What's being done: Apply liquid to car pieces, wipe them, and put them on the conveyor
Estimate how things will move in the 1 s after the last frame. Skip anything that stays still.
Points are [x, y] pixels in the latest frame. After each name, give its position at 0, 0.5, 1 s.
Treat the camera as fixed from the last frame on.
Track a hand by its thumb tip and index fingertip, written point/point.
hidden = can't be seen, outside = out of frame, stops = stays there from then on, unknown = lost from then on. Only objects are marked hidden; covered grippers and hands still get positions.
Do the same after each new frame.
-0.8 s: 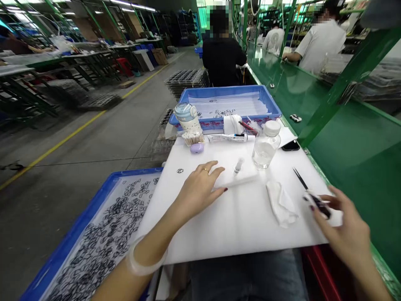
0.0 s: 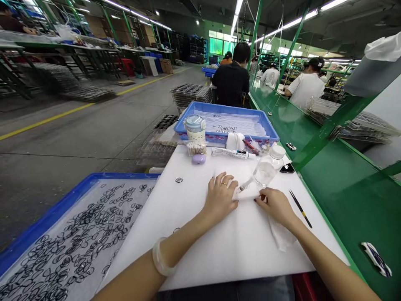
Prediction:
white foam block with syringe: [243, 188] [232, 183] [231, 184]
left hand: [233, 199]/[236, 186] [224, 193]/[227, 182] [221, 193]/[224, 182]
right hand: [258, 199]/[260, 202] [265, 185]/[271, 176] [265, 179]/[262, 171]

